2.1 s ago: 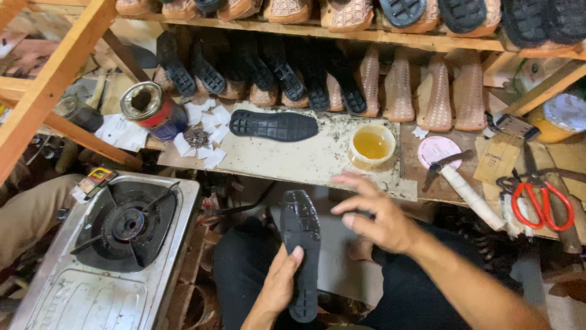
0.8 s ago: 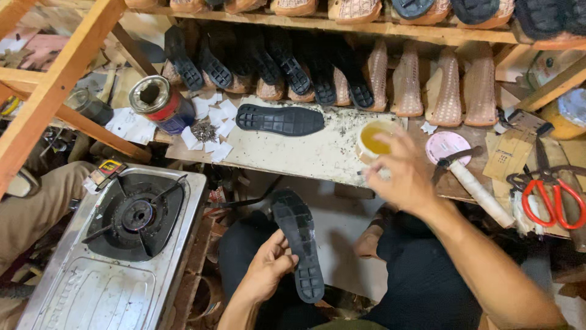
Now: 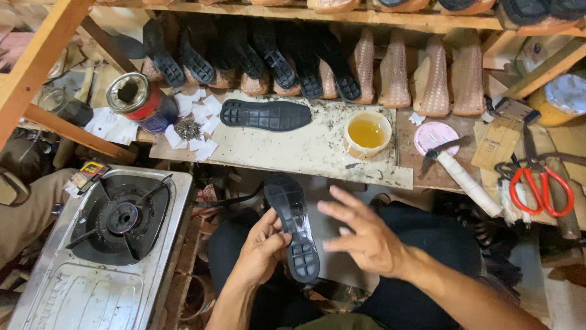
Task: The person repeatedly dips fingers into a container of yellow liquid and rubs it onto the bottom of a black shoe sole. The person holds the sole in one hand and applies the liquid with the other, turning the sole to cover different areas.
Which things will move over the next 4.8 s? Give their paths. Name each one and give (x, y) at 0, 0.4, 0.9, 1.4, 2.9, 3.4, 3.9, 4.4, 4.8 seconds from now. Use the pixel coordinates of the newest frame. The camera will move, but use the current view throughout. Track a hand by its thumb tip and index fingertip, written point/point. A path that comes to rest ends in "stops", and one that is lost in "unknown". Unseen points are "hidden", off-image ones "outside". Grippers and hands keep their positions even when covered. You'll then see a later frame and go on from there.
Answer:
black rubber shoe sole: (295, 225) (294, 230) (293, 227) (298, 214) (328, 242) (307, 234) (303, 236) (313, 238) (313, 238)
left hand: (289, 239)/(296, 203) (286, 230)/(293, 210) (286, 243)/(294, 215) (295, 230)/(300, 203) (258, 244)/(295, 228) (307, 247)/(309, 224) (290, 243)/(302, 215) (300, 246)/(312, 212) (303, 244)/(312, 211)
right hand: (340, 237)/(323, 246) (358, 208)/(340, 206) (360, 155)/(370, 145) (344, 244)/(317, 241) (359, 208)/(356, 155) (344, 162)/(352, 142) (356, 173)/(359, 172) (350, 203)/(322, 192) (344, 231)/(313, 226)

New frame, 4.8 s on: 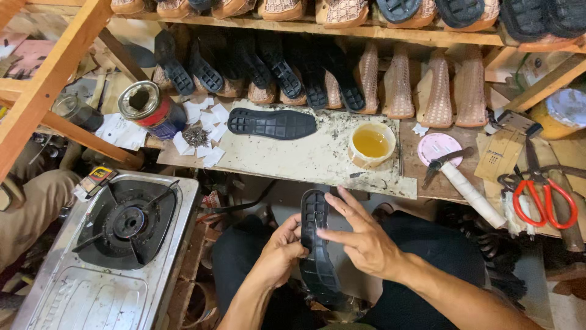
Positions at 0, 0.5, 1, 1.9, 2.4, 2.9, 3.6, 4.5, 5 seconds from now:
black rubber shoe sole: (317, 246) (318, 247) (319, 249) (291, 243) (313, 245) (305, 240) (299, 228) (294, 219) (321, 262)
left hand: (307, 252)/(316, 219) (306, 249)/(315, 219) (308, 255)/(321, 221) (284, 259)/(288, 222) (303, 260)/(317, 225) (298, 258)/(309, 218) (295, 254)/(304, 212) (289, 244)/(294, 207) (300, 289)/(330, 250)
right hand: (347, 239)/(317, 234) (345, 227)/(324, 222) (350, 205)/(320, 196) (367, 161)/(375, 155) (345, 239)/(315, 233) (350, 243)/(324, 242) (338, 252)/(316, 261) (339, 259)/(321, 258) (364, 235)/(313, 214)

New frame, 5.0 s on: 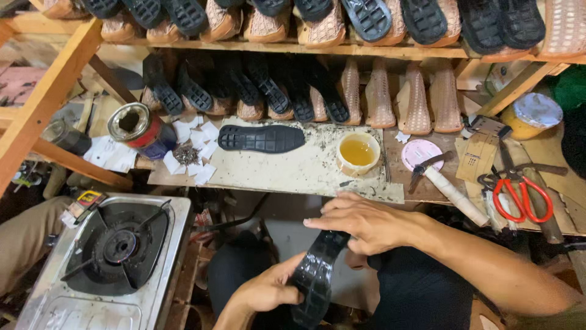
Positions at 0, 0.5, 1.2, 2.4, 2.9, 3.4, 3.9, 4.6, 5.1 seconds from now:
black rubber shoe sole: (317, 271) (368, 85) (361, 96) stops
black rubber shoe sole: (261, 138) (261, 138) (261, 138) (262, 214) (276, 266) (305, 257) (308, 262) (285, 271) (274, 272)
left hand: (297, 300)/(325, 259) (243, 244)/(227, 218) (255, 246)/(250, 227) (252, 223)/(254, 202) (278, 259)/(276, 255) (300, 243)/(304, 225) (304, 249)/(307, 229) (271, 255)/(279, 248) (261, 257)/(271, 253)
right hand: (357, 242)/(306, 224) (368, 110)/(402, 60) (372, 125)/(385, 89) (372, 204)/(372, 183) (354, 171)/(364, 164) (340, 255)/(321, 235) (345, 249)/(318, 245) (349, 194)/(365, 158) (350, 189)/(347, 174)

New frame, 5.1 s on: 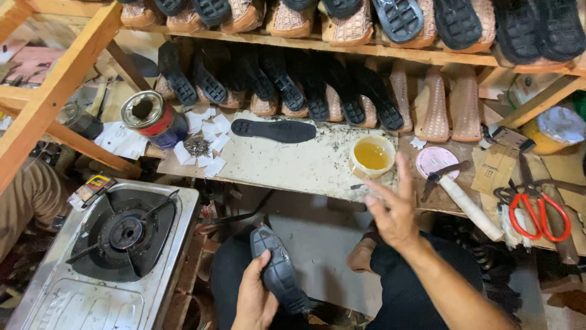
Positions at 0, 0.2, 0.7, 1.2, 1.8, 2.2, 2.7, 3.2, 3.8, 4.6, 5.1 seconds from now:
black rubber shoe sole: (278, 270) (285, 262) (302, 244) (310, 248) (308, 242) (318, 257) (320, 259) (318, 264) (302, 237) (292, 255) (311, 251)
left hand: (265, 254)/(275, 251) (273, 249)/(284, 245) (291, 235)/(303, 230) (301, 236)/(313, 221) (297, 232)/(308, 214) (312, 253)/(321, 229) (313, 257)/(323, 234) (310, 256)/(322, 234) (286, 232)/(292, 221) (289, 263)/(294, 240) (305, 268)/(314, 241)
right hand: (362, 193)/(360, 177) (363, 170)/(373, 149) (363, 203)/(364, 202) (345, 252)/(319, 253) (348, 240)/(322, 231) (346, 226)/(314, 218) (352, 236)/(323, 226) (356, 219)/(329, 212) (333, 274)/(330, 223) (360, 186)/(369, 190) (344, 257)/(318, 245)

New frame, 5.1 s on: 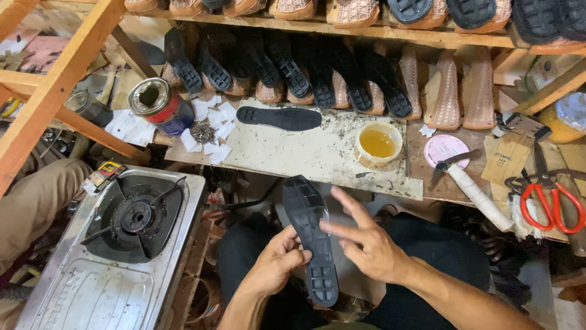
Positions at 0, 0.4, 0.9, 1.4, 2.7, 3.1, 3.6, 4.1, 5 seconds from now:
black rubber shoe sole: (314, 238) (313, 237) (305, 243) (306, 239) (306, 209) (327, 241) (323, 245) (314, 238) (324, 241)
left hand: (308, 254)/(318, 228) (311, 251)/(320, 228) (297, 242)/(307, 225) (296, 252)/(307, 225) (313, 240)/(311, 210) (266, 240)/(296, 243) (316, 259)/(322, 230) (301, 248)/(312, 220) (314, 253)/(324, 221)
right hand: (347, 245)/(321, 232) (348, 238)/(323, 237) (365, 203)/(350, 203) (372, 166)/(379, 163) (338, 234)/(341, 192) (369, 208)/(376, 153) (351, 170)/(357, 148) (366, 189)/(363, 185) (348, 241)/(332, 249)

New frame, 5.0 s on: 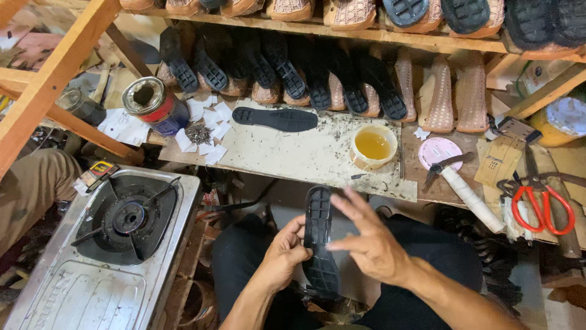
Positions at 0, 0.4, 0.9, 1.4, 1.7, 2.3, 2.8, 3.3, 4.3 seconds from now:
black rubber shoe sole: (320, 242) (318, 243) (301, 235) (300, 245) (314, 246) (317, 244) (307, 248) (311, 242) (319, 248)
left hand: (309, 254)/(319, 222) (307, 255)/(316, 218) (290, 255)/(298, 224) (289, 261)/(300, 227) (304, 261)/(316, 225) (303, 253)/(314, 217) (295, 257)/(306, 228) (299, 259)/(309, 224) (305, 259)/(314, 217)
right hand: (343, 243)/(328, 250) (342, 231)/(319, 235) (364, 171)/(357, 156) (365, 177)/(371, 179) (342, 245)/(317, 238) (346, 244)/(324, 252) (365, 176)/(368, 145) (343, 266)/(322, 246) (349, 244)/(324, 238)

